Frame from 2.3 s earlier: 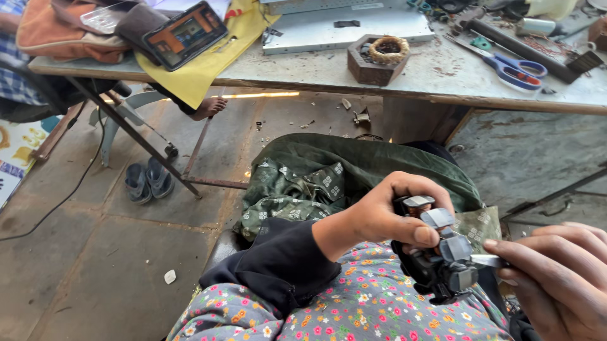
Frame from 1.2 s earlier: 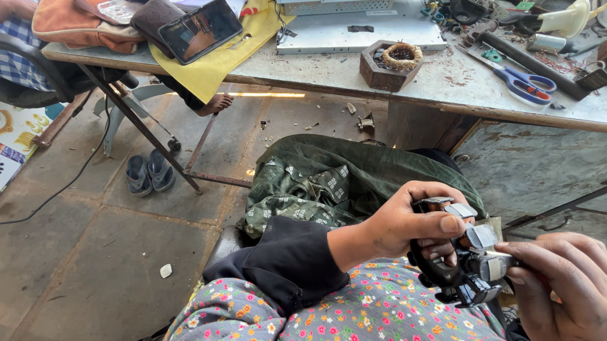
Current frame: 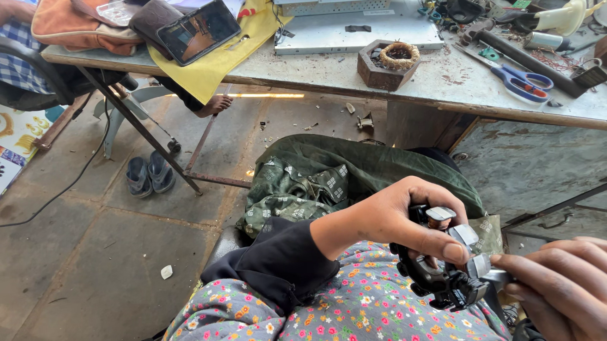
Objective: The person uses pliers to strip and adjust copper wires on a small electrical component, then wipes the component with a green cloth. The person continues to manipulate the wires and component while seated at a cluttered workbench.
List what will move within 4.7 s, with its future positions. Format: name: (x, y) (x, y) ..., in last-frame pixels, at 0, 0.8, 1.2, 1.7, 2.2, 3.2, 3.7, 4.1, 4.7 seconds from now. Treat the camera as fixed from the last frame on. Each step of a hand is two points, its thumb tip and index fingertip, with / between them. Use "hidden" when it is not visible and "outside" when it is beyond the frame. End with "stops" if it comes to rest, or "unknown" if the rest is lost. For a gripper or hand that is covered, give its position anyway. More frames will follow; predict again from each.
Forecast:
black ring-shaped motor stator: (441, 259) (452, 250) (448, 243) (441, 249) (445, 249) (437, 246) (450, 199) (448, 188) (439, 212)
small orange-handled scissors: (512, 278) (517, 264) (505, 255) (508, 260) (506, 267) (502, 264) (563, 221) (543, 226) (509, 240)
left hand: (455, 253)/(453, 243) (446, 218)/(453, 222) (433, 213)/(447, 217) (444, 231)/(452, 224) (450, 230)/(457, 225) (433, 231)/(443, 223) (451, 188)/(449, 182) (457, 191)/(444, 180) (464, 211)/(436, 206)
right hand: (511, 291)/(504, 256) (498, 254)/(504, 243) (496, 252)/(494, 240) (501, 269)/(501, 243) (500, 271)/(500, 247) (493, 269)/(498, 246) (558, 225)/(559, 213) (532, 228)/(541, 219) (509, 252)/(513, 232)

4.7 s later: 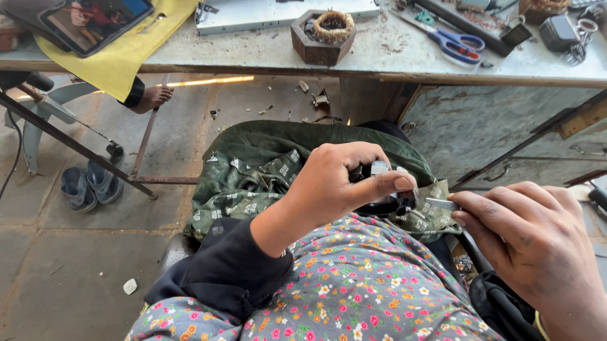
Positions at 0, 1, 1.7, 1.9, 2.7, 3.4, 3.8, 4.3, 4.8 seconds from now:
black ring-shaped motor stator: (384, 189) (378, 217) (378, 221) (380, 218) (375, 228) (377, 222) (381, 227) (372, 229) (375, 223)
small orange-handled scissors: (457, 207) (453, 232) (445, 237) (449, 236) (437, 247) (440, 238) (446, 244) (440, 246) (437, 242)
left hand: (407, 186)/(383, 182) (418, 183)/(365, 204) (418, 220)/(384, 205) (409, 234)/(378, 209) (413, 242)/(379, 227) (404, 202)/(393, 205) (406, 218)/(395, 213) (408, 228)/(384, 214) (401, 207)/(388, 204)
right hand: (458, 219)/(460, 198) (458, 247)/(457, 221) (451, 250)/(447, 226) (456, 251)/(450, 227) (451, 263)/(437, 233) (443, 247)/(435, 227) (454, 255)/(444, 231) (450, 256)/(442, 236) (441, 248)/(436, 232)

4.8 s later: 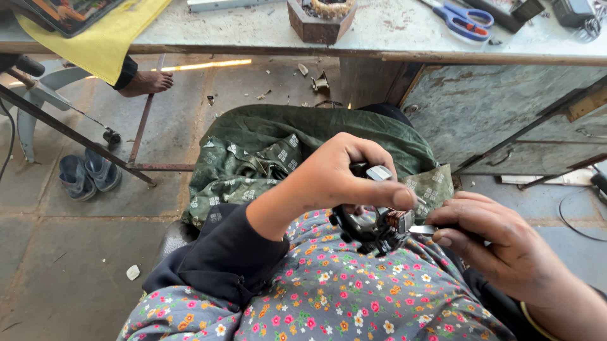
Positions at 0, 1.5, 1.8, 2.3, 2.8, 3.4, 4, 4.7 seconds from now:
black ring-shaped motor stator: (373, 212) (378, 176) (381, 167) (360, 140) (327, 110) (345, 117) (340, 111) (346, 107)
small orange-handled scissors: (436, 231) (450, 218) (444, 200) (393, 287) (425, 8) (416, 35) stops
metal long-nose pliers: (415, 193) (415, 193) (415, 193) (415, 193) (415, 193) (415, 193) (368, 195) (426, 155)
strand of copper wire: hidden hidden hidden hidden hidden (390, 116) (391, 107) (399, 80)
left hand: (400, 195)/(386, 192) (417, 199)/(380, 176) (403, 161)/(385, 153) (337, 93)/(354, 115) (317, 84)/(325, 93) (355, 111)/(338, 104) (337, 101)/(336, 93) (338, 99)/(336, 86)
right hand: (439, 237)/(435, 221) (434, 226)/(444, 213) (429, 207)/(443, 197) (393, 285)/(406, 257) (421, 30)/(429, 1) (397, 116)/(408, 110) (394, 206)/(379, 188) (432, 167)/(427, 150)

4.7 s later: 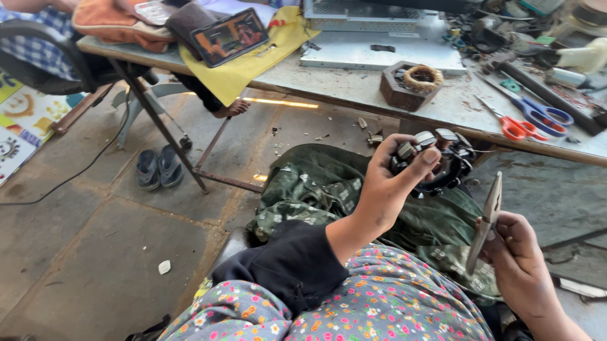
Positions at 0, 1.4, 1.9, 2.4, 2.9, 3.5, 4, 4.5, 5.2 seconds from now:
black ring-shaped motor stator: (432, 163) (447, 200) (433, 186) (447, 202) (424, 207) (403, 182) (367, 165) (343, 178) (387, 207)
metal long-nose pliers: (487, 221) (502, 226) (489, 227) (521, 225) (558, 221) (574, 216) (530, 244) (443, 246) (439, 253)
strand of copper wire: (483, 152) hidden hidden hidden (513, 205) (505, 192) (453, 201) (411, 180) (476, 222)
left hand: (428, 156)/(424, 146) (458, 195)/(442, 193) (435, 166)/(428, 165) (462, 214)/(446, 195) (440, 210)/(429, 192) (428, 197)/(420, 173) (384, 167)/(369, 158) (351, 165)/(342, 167) (390, 200)/(381, 198)
right hand: (489, 233)/(486, 216) (492, 236)/(488, 225) (489, 243)/(469, 248) (520, 248)/(495, 252) (571, 248)/(536, 261) (584, 240)/(558, 248) (537, 271)/(514, 275) (448, 260)/(428, 248) (444, 271)/(407, 254)

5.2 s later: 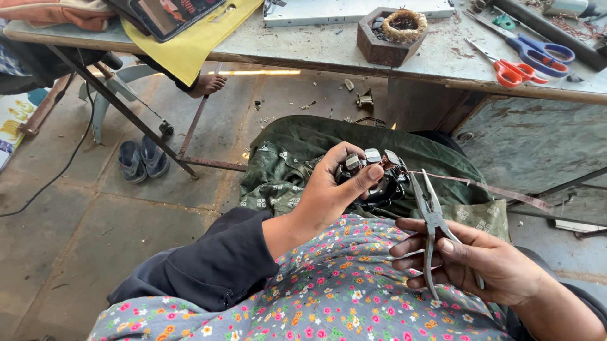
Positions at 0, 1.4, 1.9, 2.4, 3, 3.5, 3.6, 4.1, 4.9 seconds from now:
black ring-shaped motor stator: (375, 178) (364, 193) (346, 169) (372, 177) (347, 156) (350, 153) (345, 147) (343, 165) (344, 163)
metal long-nose pliers: (435, 224) (437, 216) (445, 197) (480, 184) (452, 205) (421, 229) stops
strand of copper wire: (476, 184) (436, 193) (434, 177) (441, 161) (422, 147) (430, 141) (431, 132) (464, 151) (391, 178)
left hand: (377, 170)/(368, 168) (372, 170)/(375, 176) (353, 161)/(347, 157) (390, 192)/(371, 168) (362, 160)/(341, 148) (363, 156)/(345, 147) (358, 149)/(339, 139) (355, 173)/(341, 156) (361, 165)/(344, 155)
right hand: (443, 239)/(403, 224) (454, 228)/(442, 244) (459, 211)/(448, 218) (478, 196)/(475, 188) (439, 208)/(412, 188) (414, 208)/(397, 199) (412, 220)/(389, 211) (556, 173)/(547, 168) (430, 237)/(414, 210)

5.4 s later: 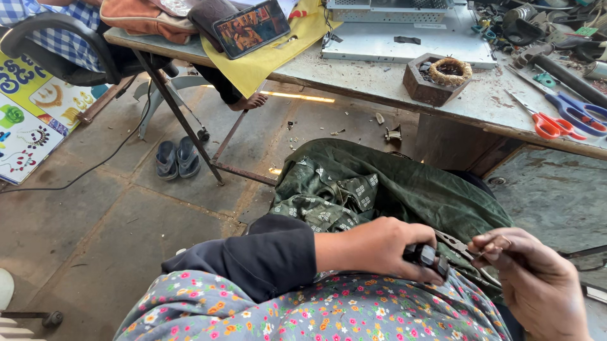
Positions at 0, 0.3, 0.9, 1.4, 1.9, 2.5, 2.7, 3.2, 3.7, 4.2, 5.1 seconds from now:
black ring-shaped motor stator: (425, 260) (417, 254) (405, 232) (389, 194) (414, 255) (412, 232) (407, 235) (413, 246) (408, 239) (419, 248) (394, 205)
strand of copper wire: (479, 255) (463, 250) (467, 247) (430, 224) (441, 273) (442, 257) (436, 256) (460, 261) (450, 257) (447, 259) (449, 197)
left hand: (431, 285)/(427, 255) (432, 270)/(416, 250) (421, 241)/(405, 227) (403, 196)/(389, 188) (427, 266)/(415, 247) (426, 254)/(413, 231) (424, 250)/(411, 228) (430, 257)/(414, 240) (427, 244)/(411, 232) (429, 263)/(421, 242) (390, 171)/(384, 187)
right hand: (496, 257)/(490, 255) (477, 261)/(467, 255) (512, 250)/(506, 235) (478, 279)/(457, 259) (463, 297)/(451, 291) (467, 273)/(451, 248) (460, 294)/(443, 273) (476, 268)/(473, 258) (455, 272)/(454, 245) (459, 247)/(446, 246) (491, 268)/(482, 252)

